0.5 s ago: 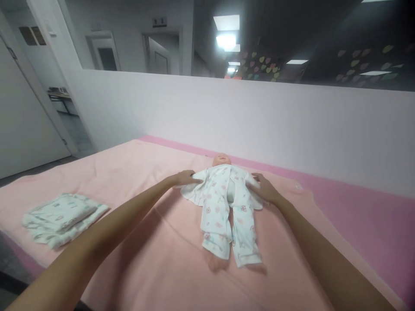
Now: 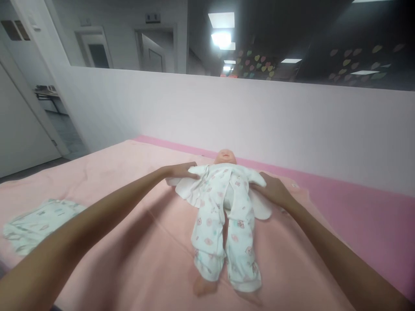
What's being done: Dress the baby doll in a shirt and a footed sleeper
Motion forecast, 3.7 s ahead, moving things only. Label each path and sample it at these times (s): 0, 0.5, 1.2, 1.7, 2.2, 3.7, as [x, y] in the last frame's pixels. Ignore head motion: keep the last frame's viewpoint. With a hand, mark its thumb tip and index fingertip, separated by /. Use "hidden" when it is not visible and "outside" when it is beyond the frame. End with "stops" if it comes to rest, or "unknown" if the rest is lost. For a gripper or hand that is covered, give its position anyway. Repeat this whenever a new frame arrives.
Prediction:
baby doll in white shirt and printed pants: [226, 192] [245, 186] [261, 205] [268, 203] [230, 217] [227, 218]
left hand: [200, 178]/[198, 173] [202, 151]/[199, 149] [192, 174]/[195, 164] [200, 156]/[187, 164] [198, 180]/[189, 186] [199, 242]/[203, 230]

